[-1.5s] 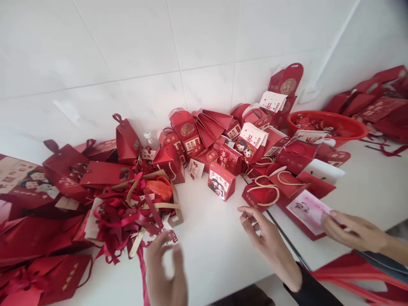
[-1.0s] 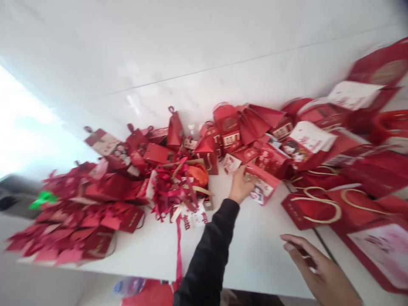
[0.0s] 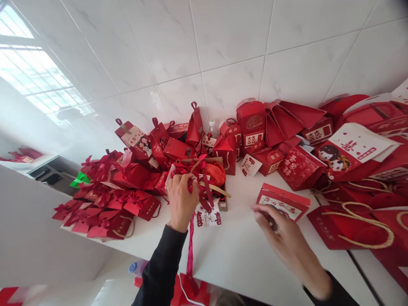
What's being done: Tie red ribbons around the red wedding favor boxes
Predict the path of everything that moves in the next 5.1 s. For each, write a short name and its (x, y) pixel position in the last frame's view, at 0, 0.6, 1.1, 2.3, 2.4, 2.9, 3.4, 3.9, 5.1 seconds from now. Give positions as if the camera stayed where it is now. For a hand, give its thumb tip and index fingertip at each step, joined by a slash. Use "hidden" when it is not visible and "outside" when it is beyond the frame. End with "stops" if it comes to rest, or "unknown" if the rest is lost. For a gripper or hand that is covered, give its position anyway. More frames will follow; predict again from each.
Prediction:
red favor box with cartoon couple: (282, 204) (282, 204) (282, 204) (282, 204) (282, 204) (282, 204) (282, 204) (282, 204) (287, 214)
gold ribbon strap: hidden (222, 184) (288, 244) (342, 252) (342, 248) (334, 252) (342, 272) (343, 252) (344, 211)
left hand: (193, 181)/(193, 176) (198, 186)/(193, 175) (289, 222)/(283, 227) (300, 241)/(297, 251) (297, 242)/(296, 251) (297, 242)/(293, 250) (297, 242)/(294, 253) (299, 248)/(295, 260) (269, 203)/(281, 205)
right hand: (255, 213)/(248, 210) (233, 195)/(234, 200) (297, 247)/(292, 252) (310, 242)/(301, 242) (309, 242)/(301, 242) (308, 244)/(300, 239) (301, 247)/(299, 241) (302, 241)/(305, 243) (322, 202)/(320, 201)

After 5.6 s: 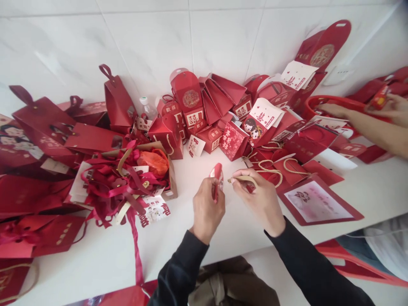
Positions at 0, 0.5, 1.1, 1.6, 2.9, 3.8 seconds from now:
red favor box with cartoon couple: (217, 179) (225, 194) (228, 201) stops
gold ribbon strap: (245, 178) (245, 181) (249, 196) (245, 199) (245, 216) (238, 188)
left hand: (216, 189)/(218, 186) (222, 191)/(223, 177) (221, 190)/(224, 191) (222, 192)/(225, 191) (222, 193)/(229, 194) (223, 193)/(229, 193)
right hand: (234, 181)/(234, 178) (232, 182)/(232, 181) (231, 184)/(229, 186) (234, 186)/(225, 187) (238, 225)/(232, 202) (235, 191)/(234, 194)

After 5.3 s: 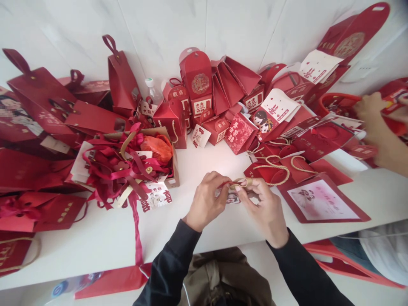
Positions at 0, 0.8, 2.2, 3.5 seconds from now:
right hand: (236, 188)/(241, 186) (238, 189)/(240, 189) (238, 190)/(236, 189) (236, 186)/(235, 193)

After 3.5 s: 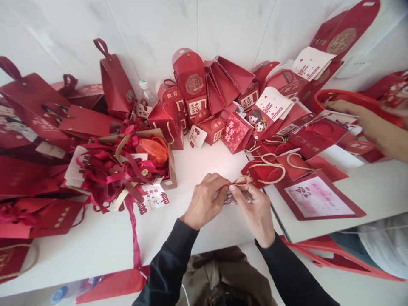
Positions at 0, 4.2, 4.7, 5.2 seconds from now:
red favor box with cartoon couple: (230, 194) outside outside (13, 229)
gold ribbon strap: (243, 180) hidden hidden outside

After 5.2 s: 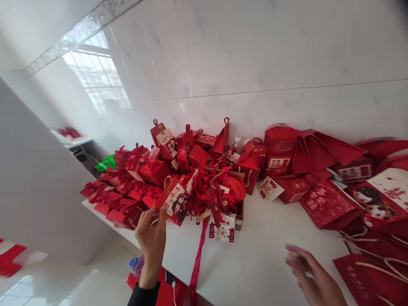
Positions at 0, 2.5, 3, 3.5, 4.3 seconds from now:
red favor box with cartoon couple: (175, 201) (205, 190) stops
gold ribbon strap: (168, 183) (205, 173) stops
cardboard box of ribbons: (217, 199) hidden hidden hidden (253, 220)
left hand: (164, 209)/(161, 211) (194, 151)/(190, 151) (193, 169)/(191, 167) unknown

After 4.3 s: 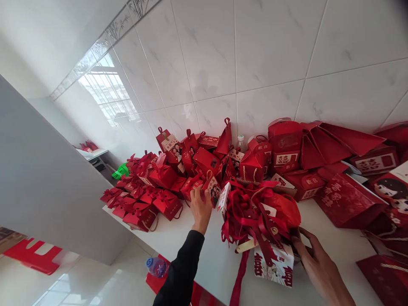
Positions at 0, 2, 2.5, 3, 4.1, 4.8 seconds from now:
cardboard box of ribbons: (261, 219) (263, 220) (262, 220) (263, 223) (235, 207) (239, 206)
left hand: (204, 190)/(201, 186) (221, 221)/(221, 212) (227, 222)/(225, 212) (223, 226)/(220, 215) (218, 210)/(216, 218) unknown

